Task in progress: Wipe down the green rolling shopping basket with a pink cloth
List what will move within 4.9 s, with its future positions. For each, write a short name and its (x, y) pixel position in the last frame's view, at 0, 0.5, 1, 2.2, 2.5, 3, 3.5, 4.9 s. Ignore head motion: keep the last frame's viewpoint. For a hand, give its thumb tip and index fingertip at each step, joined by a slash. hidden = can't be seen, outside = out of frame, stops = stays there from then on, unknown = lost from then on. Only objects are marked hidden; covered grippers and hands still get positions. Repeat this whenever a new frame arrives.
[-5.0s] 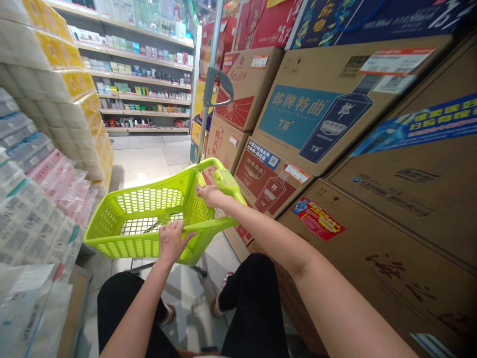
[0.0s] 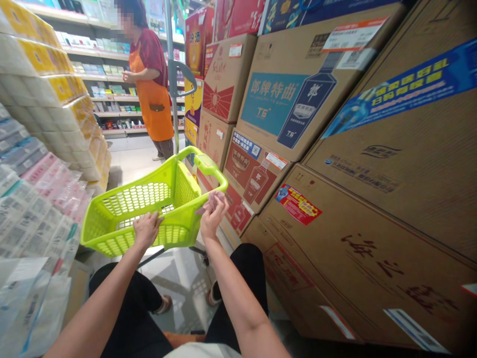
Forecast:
green rolling shopping basket: (153, 206) (154, 205) (154, 205) (156, 204) (158, 201) (160, 197) (156, 196) (161, 198)
pink cloth: (212, 203) (217, 200) (202, 224) (196, 220) (198, 210) (206, 194) (198, 194) (187, 195)
left hand: (160, 218)/(158, 221) (161, 219)/(159, 221) (162, 218)/(160, 221) (169, 217)/(164, 219) (170, 213)/(167, 214) (158, 218)/(157, 211) (160, 219)/(154, 212) (160, 222)/(158, 213)
right hand: (212, 206)/(212, 197) (218, 205)/(220, 195) (202, 222)/(202, 213) (189, 214)/(198, 206) (196, 211)/(203, 202) (202, 201)/(200, 193) (194, 200)/(193, 192) (186, 201)/(184, 192)

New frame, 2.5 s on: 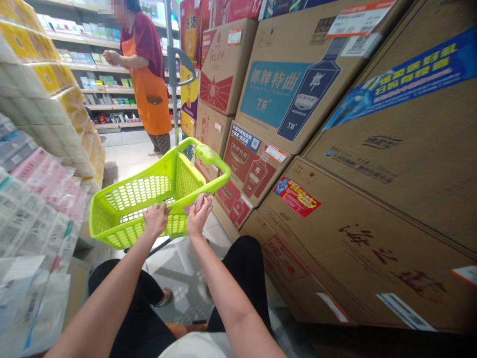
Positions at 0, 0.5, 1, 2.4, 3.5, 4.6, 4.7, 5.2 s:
green rolling shopping basket: (157, 196) (158, 191) (154, 191) (159, 193) (159, 193) (164, 190) stops
pink cloth: (198, 204) (206, 188) (198, 188) (186, 189) (168, 199) (172, 199) (185, 192) (181, 201)
left hand: (169, 207)/(166, 209) (157, 213)/(156, 206) (159, 213)/(153, 207) (159, 217)/(156, 208) (162, 220)/(159, 206) (153, 225)/(147, 216) (150, 228)/(143, 222) (150, 236)/(144, 236)
right hand: (196, 205)/(202, 196) (201, 195)/(199, 187) (193, 194)/(192, 186) (185, 196)/(183, 186) (171, 204)/(168, 198) (174, 203)/(172, 199) (183, 196)/(181, 195) (177, 206)/(175, 201)

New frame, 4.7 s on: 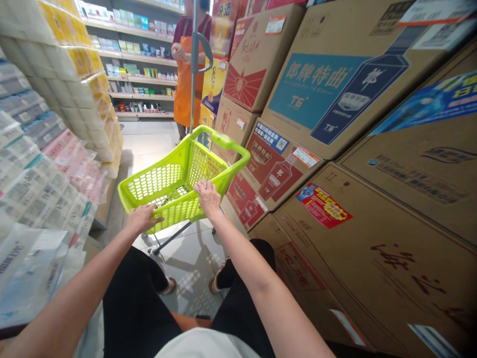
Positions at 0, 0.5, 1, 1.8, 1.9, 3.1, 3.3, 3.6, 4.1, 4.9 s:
pink cloth: (202, 187) (197, 195) (200, 196) (183, 210) (178, 217) (203, 201) (228, 191) (211, 196) (217, 192) (200, 201)
left hand: (164, 218)/(158, 211) (163, 225)/(158, 225) (166, 228)/(166, 222) (163, 229)/(160, 225) (163, 214)/(164, 221) (175, 208)/(170, 219) (170, 208)/(164, 218) (160, 207)/(155, 212) (153, 209)/(148, 216) (154, 210)/(158, 223)
right hand: (199, 190)/(197, 189) (193, 199)/(190, 194) (195, 202)/(193, 197) (184, 217)/(181, 207) (175, 226)/(172, 218) (204, 207)/(200, 200) (220, 197)/(217, 190) (213, 200)/(209, 192) (215, 197)/(214, 188) (196, 206)/(195, 199)

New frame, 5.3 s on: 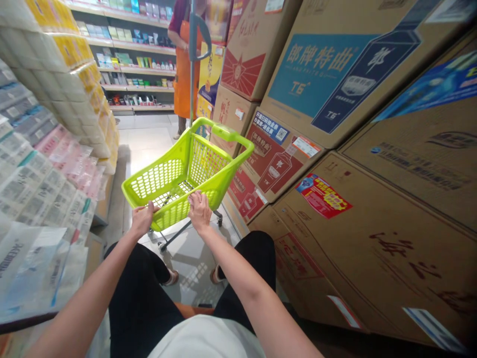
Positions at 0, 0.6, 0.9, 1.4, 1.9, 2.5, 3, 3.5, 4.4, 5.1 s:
green rolling shopping basket: (183, 178) (182, 176) (179, 176) (180, 179) (176, 178) (171, 179) (172, 180) (180, 180) (189, 178) (184, 176)
pink cloth: (196, 198) (204, 190) (212, 196) (204, 198) (193, 198) (208, 201) (222, 194) (198, 190) (192, 198) (199, 197)
left hand: (153, 202)/(162, 213) (160, 204)/(161, 210) (165, 199)/(167, 200) (171, 200)/(168, 203) (163, 199)/(159, 203) (157, 200)/(153, 203) (158, 202)/(154, 204) (174, 205)/(169, 207) (172, 213)/(164, 220) (177, 215)/(171, 220)
right hand: (189, 203)/(188, 198) (203, 195)/(201, 187) (206, 196)/(206, 185) (203, 202)/(201, 195) (199, 201)/(195, 194) (209, 197)/(209, 190) (225, 195)/(223, 186) (199, 194)/(192, 187) (192, 202)/(185, 196) (199, 198)/(194, 189)

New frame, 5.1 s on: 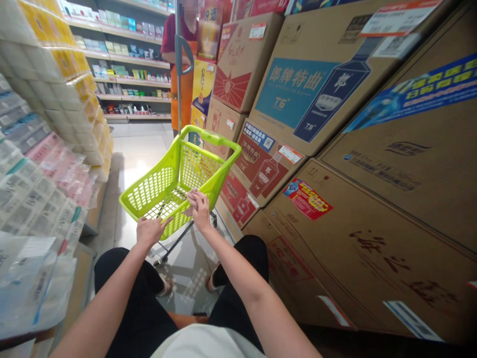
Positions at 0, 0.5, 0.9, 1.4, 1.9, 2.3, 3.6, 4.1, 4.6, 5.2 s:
green rolling shopping basket: (178, 184) (177, 183) (177, 181) (175, 178) (170, 176) (167, 177) (168, 179) (168, 176) (164, 173) (158, 171)
pink cloth: (193, 204) (183, 218) (184, 216) (185, 219) (184, 214) (183, 216) (193, 214) (193, 208) (194, 205) (191, 212)
left hand: (171, 222)/(165, 228) (166, 232)/(165, 226) (166, 228)/(169, 223) (165, 222)/(168, 216) (164, 217)/(163, 216) (164, 221)/(171, 214) (162, 221)/(159, 218) (160, 217)/(158, 216) (166, 215)/(161, 215) (168, 214)/(160, 218)
right hand: (193, 205)/(189, 196) (183, 221)/(187, 209) (184, 222)/(186, 210) (186, 223)/(187, 212) (183, 215)/(185, 203) (182, 216)/(182, 206) (193, 216)/(192, 206) (192, 210)/(190, 203) (192, 211)/(189, 205) (190, 214)/(188, 205)

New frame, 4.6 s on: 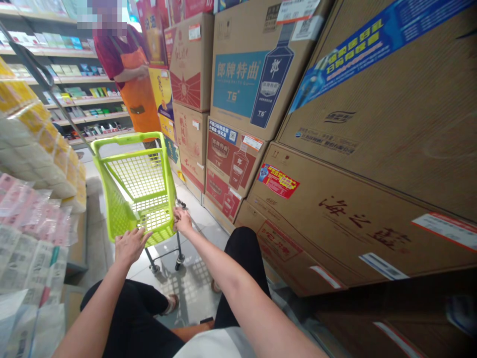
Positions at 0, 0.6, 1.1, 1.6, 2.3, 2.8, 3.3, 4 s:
green rolling shopping basket: (139, 190) (131, 190) (128, 190) (129, 192) (137, 191) stops
pink cloth: (178, 214) (177, 222) (173, 224) (174, 222) (177, 214) (178, 214) (173, 216) (149, 229)
left hand: (149, 232)/(145, 233) (150, 230)/(145, 236) (149, 231)/(144, 235) (147, 233)/(143, 235) (146, 237)/(148, 236) (149, 236)/(152, 235) (146, 238)/(148, 241) (145, 242)/(143, 226)
right hand: (176, 220)/(173, 215) (176, 224)/(172, 216) (172, 228)/(168, 217) (174, 227)/(170, 215) (171, 218)/(168, 213) (174, 221)/(169, 212) (170, 225)/(166, 217) (147, 237)/(145, 229)

